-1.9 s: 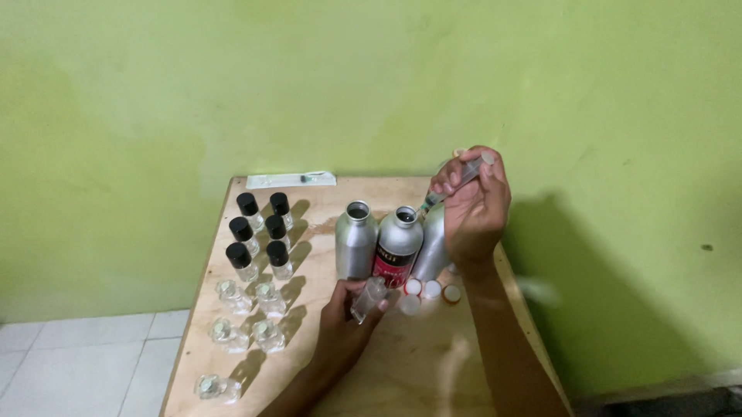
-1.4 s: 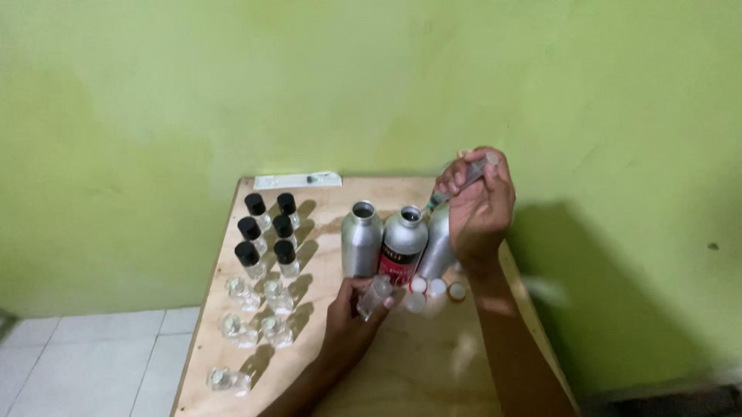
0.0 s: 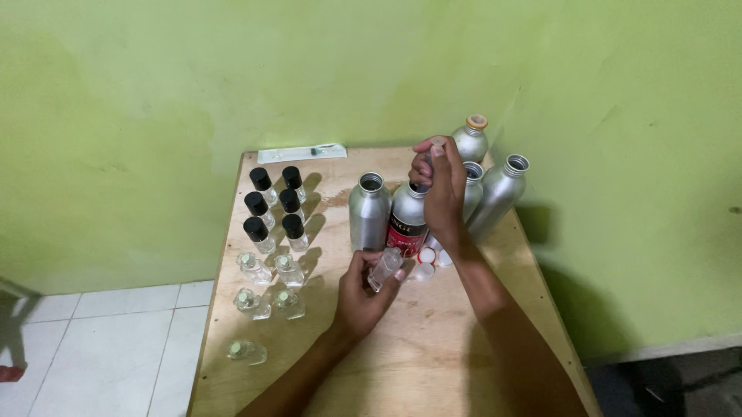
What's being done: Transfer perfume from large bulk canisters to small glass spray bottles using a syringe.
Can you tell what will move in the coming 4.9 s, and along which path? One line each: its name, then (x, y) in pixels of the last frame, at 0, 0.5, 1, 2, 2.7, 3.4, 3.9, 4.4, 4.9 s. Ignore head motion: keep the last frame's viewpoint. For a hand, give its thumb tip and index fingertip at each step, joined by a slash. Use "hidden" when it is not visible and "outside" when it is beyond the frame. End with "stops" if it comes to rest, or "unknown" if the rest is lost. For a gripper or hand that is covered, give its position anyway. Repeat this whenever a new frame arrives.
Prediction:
clear plastic syringe: (430, 163) (428, 161) (428, 164) (429, 160) (431, 159) (434, 154) (481, 157) (498, 221) (499, 242)
right hand: (438, 144)/(418, 149) (438, 140)/(417, 140) (438, 140)/(418, 142) (441, 139)/(419, 130) (445, 137)/(423, 130) (424, 162)/(434, 129) (481, 151)/(500, 129) (550, 220)/(523, 196) (567, 226)/(510, 250)

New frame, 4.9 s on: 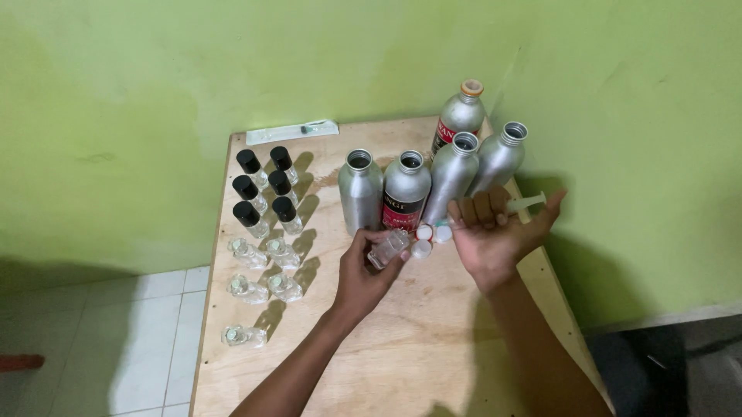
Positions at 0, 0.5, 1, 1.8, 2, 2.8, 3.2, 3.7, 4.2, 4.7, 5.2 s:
clear plastic syringe: (495, 213) (487, 219) (489, 220) (475, 216) (457, 211) (458, 212) (456, 213) (453, 212) (455, 214) stops
right hand: (568, 193)/(507, 221) (551, 195)/(503, 229) (551, 197)/(507, 229) (538, 192)/(491, 217) (514, 189)/(483, 185) (506, 192)/(480, 177) (510, 194)/(481, 184) (503, 190)/(473, 185) (503, 193)/(478, 174) (506, 188)/(477, 180) (520, 189)/(489, 174)

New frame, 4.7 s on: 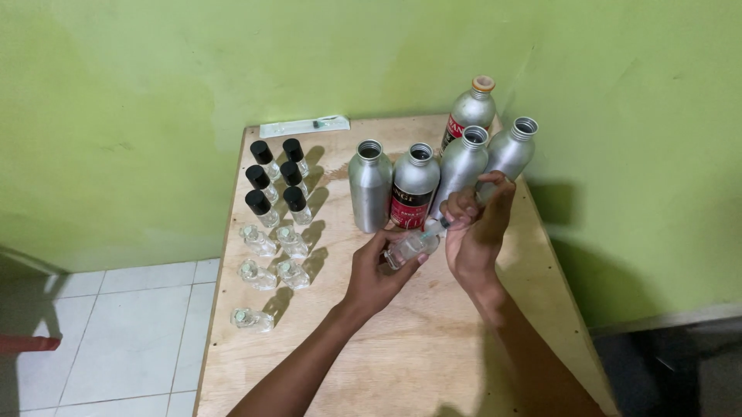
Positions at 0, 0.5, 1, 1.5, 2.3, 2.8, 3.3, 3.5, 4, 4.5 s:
clear plastic syringe: (466, 208) (470, 206) (468, 203) (458, 204) (461, 203) (489, 216) (501, 219) (499, 219) (497, 220) (480, 207)
left hand: (428, 257)/(409, 239) (427, 257)/(409, 237) (421, 254)/(403, 236) (417, 246)/(398, 229) (418, 247)/(400, 228) (424, 254)/(408, 233) (422, 254)/(408, 232) (423, 254)/(408, 233) (421, 251)/(407, 228) (400, 244)/(409, 227)
right hand: (518, 184)/(488, 176) (532, 185)/(500, 170) (529, 191)/(475, 176) (482, 197)/(465, 180) (492, 192)/(469, 173) (550, 189)/(505, 225) (565, 196)/(522, 227) (562, 196)/(520, 228) (559, 195)/(520, 228) (547, 186)/(509, 186)

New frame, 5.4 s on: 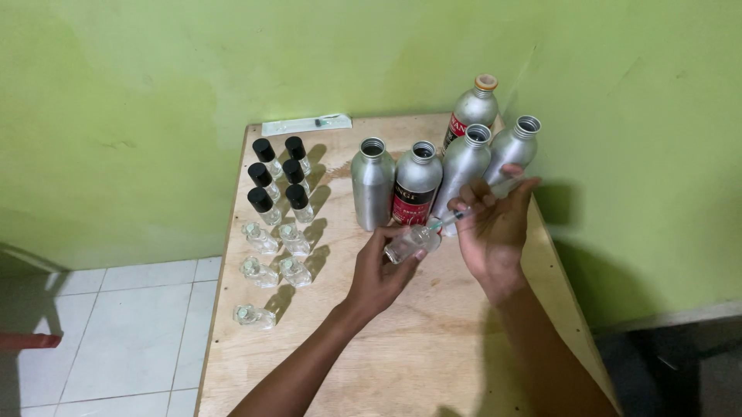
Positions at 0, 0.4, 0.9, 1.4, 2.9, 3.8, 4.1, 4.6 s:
clear plastic syringe: (480, 202) (490, 215) (508, 222) (505, 222) (468, 210) (469, 204) (470, 204) (490, 217)
left hand: (424, 255)/(408, 236) (426, 256)/(410, 235) (428, 256)/(413, 235) (427, 256)/(416, 233) (406, 246)/(418, 235) (405, 243)/(419, 233) (422, 254)/(407, 232) (429, 258)/(416, 235)
right hand: (546, 181)/(510, 170) (563, 189)/(518, 211) (567, 201)/(540, 226) (563, 199)/(537, 225) (510, 180)/(489, 170) (526, 179)/(496, 177) (524, 180)/(493, 164) (560, 192)/(512, 222)

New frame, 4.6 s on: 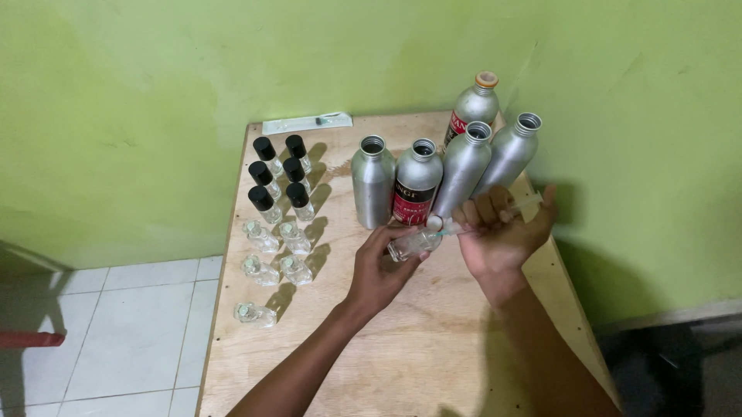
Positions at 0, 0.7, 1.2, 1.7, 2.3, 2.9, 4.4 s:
clear plastic syringe: (489, 213) (509, 218) (498, 218) (472, 205) (490, 220) (509, 219) (466, 202)
right hand: (559, 187)/(511, 218) (575, 197)/(540, 224) (561, 189)/(528, 217) (537, 180)/(499, 180) (552, 189)/(512, 225) (570, 194)/(534, 225) (517, 179)/(491, 175)

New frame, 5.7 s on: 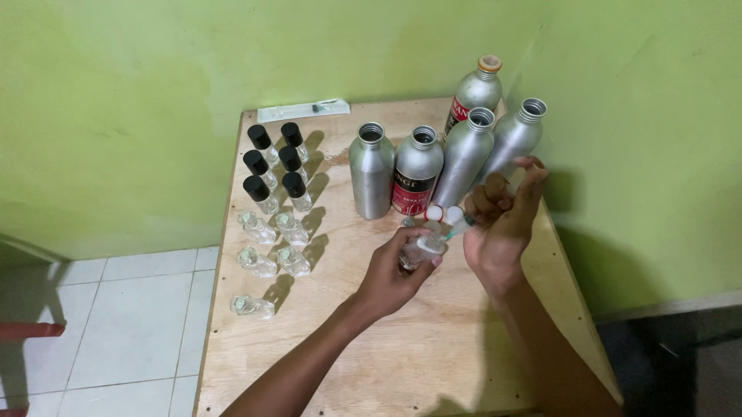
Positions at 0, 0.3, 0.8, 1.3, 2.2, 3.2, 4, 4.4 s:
clear plastic syringe: (489, 203) (486, 199) (512, 212) (517, 213) (506, 216) (472, 199) (492, 207) (503, 204)
left hand: (436, 259)/(430, 231) (433, 255)/(424, 228) (431, 254)/(423, 227) (431, 252)/(422, 228) (431, 250)/(413, 228) (429, 247)/(409, 226) (437, 257)/(419, 235) (437, 257)/(419, 235)
right hand: (550, 174)/(521, 165) (544, 173)/(510, 151) (578, 180)/(539, 215) (579, 186)/(548, 216) (562, 188)/(539, 218) (522, 173)/(498, 166) (551, 183)/(519, 180) (570, 183)/(536, 176)

